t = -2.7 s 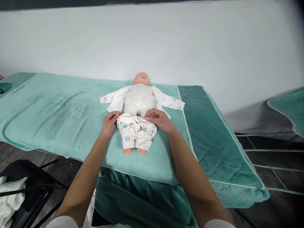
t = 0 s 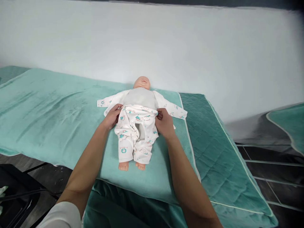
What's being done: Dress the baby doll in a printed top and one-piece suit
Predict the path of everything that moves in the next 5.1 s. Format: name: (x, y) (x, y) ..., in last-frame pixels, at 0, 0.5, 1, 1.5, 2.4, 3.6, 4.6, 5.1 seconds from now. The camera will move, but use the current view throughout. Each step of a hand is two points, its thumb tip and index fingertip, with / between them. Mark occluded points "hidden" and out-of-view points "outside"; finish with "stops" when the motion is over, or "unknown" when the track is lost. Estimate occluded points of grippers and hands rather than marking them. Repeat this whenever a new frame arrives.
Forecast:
left hand: (125, 110)/(123, 109) (126, 108)/(122, 109) (125, 109)/(123, 110) (122, 108)/(122, 108) (130, 115)/(128, 110) (130, 109)/(126, 110) (123, 107)/(126, 104) (124, 108)/(127, 105)

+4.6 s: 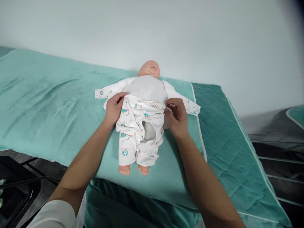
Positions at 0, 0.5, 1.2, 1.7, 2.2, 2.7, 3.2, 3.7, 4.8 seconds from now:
white printed one-piece suit: (140, 127) (139, 129) (140, 122) stops
left hand: (125, 99)/(129, 96) (127, 100)/(130, 97) (131, 86)/(130, 89) (131, 80)/(127, 84) (125, 86)/(124, 88) (127, 93)/(126, 95) (128, 96)/(126, 97) (128, 94)/(127, 95) (129, 104)/(133, 99)
right hand: (165, 109)/(164, 104) (155, 113)/(160, 110) (152, 85)/(156, 90) (147, 81)/(153, 86) (164, 85)/(167, 91) (158, 104)/(161, 100) (160, 102)/(162, 106) (159, 102)/(160, 102) (155, 104)/(156, 101)

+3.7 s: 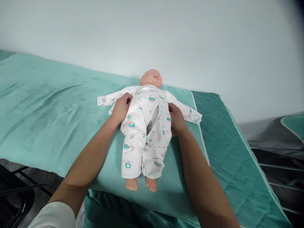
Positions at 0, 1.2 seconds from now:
left hand: (131, 101)/(131, 103) (132, 112)/(137, 106)

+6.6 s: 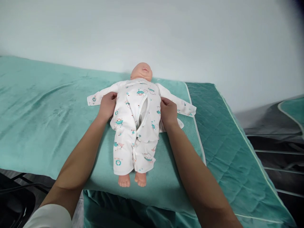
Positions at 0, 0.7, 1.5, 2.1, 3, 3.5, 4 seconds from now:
baby doll: (142, 72) (140, 73) (139, 73) (136, 73) (138, 74) (138, 78) (138, 78)
left hand: (120, 98)/(122, 99) (119, 99)/(122, 98) (120, 97)/(122, 95) (130, 84)/(129, 87) (122, 92)/(127, 88) (111, 147)/(113, 143) (115, 169)/(117, 169)
right hand: (157, 99)/(154, 99) (155, 103)/(154, 104) (161, 93)/(160, 93) (145, 89)/(149, 91) (153, 92)/(150, 88) (134, 174)/(131, 165) (123, 174)/(122, 166)

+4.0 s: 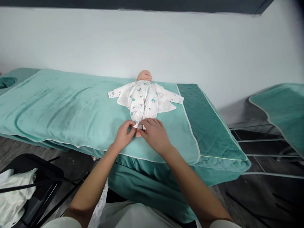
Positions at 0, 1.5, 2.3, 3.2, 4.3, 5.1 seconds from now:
white printed one-piece suit: (144, 103) (145, 103) (148, 104) (148, 108) (149, 107) (146, 108)
left hand: (134, 127)/(136, 127) (148, 127)/(149, 128) (150, 125)/(153, 125) (142, 136)/(141, 131) (128, 136)/(131, 135) (135, 109)/(138, 103)
right hand: (140, 129)/(139, 126) (156, 129)/(154, 130) (159, 127)/(159, 128) (156, 138)/(156, 134) (144, 136)/(145, 136) (151, 117)/(148, 111)

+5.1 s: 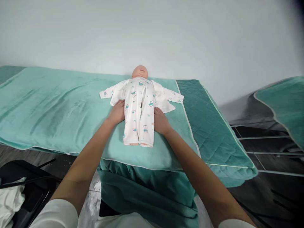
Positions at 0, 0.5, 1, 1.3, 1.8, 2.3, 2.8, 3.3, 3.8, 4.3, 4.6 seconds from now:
white printed baby top: (161, 96) (161, 96) (162, 97) (162, 98) (161, 98) (161, 100) (161, 100) (150, 90) (138, 95) (141, 100) (141, 101)
left hand: (129, 111)/(132, 105) (133, 112)/(134, 106) (126, 112)/(126, 115) (124, 118)/(124, 120) (120, 109)/(120, 113) (113, 105)/(109, 103) (101, 99)/(101, 103) (104, 100)/(103, 104) (145, 102)/(142, 105) (140, 77)/(140, 79) (141, 75)/(141, 78)
right hand: (147, 120)/(144, 113) (142, 113)/(142, 109) (144, 116)/(143, 111) (147, 119)/(145, 115) (161, 112)/(158, 112) (170, 101)/(169, 108) (170, 103)/(173, 103) (148, 100)/(148, 98) (142, 78)/(147, 81) (147, 76)/(146, 78) (144, 76)/(143, 77)

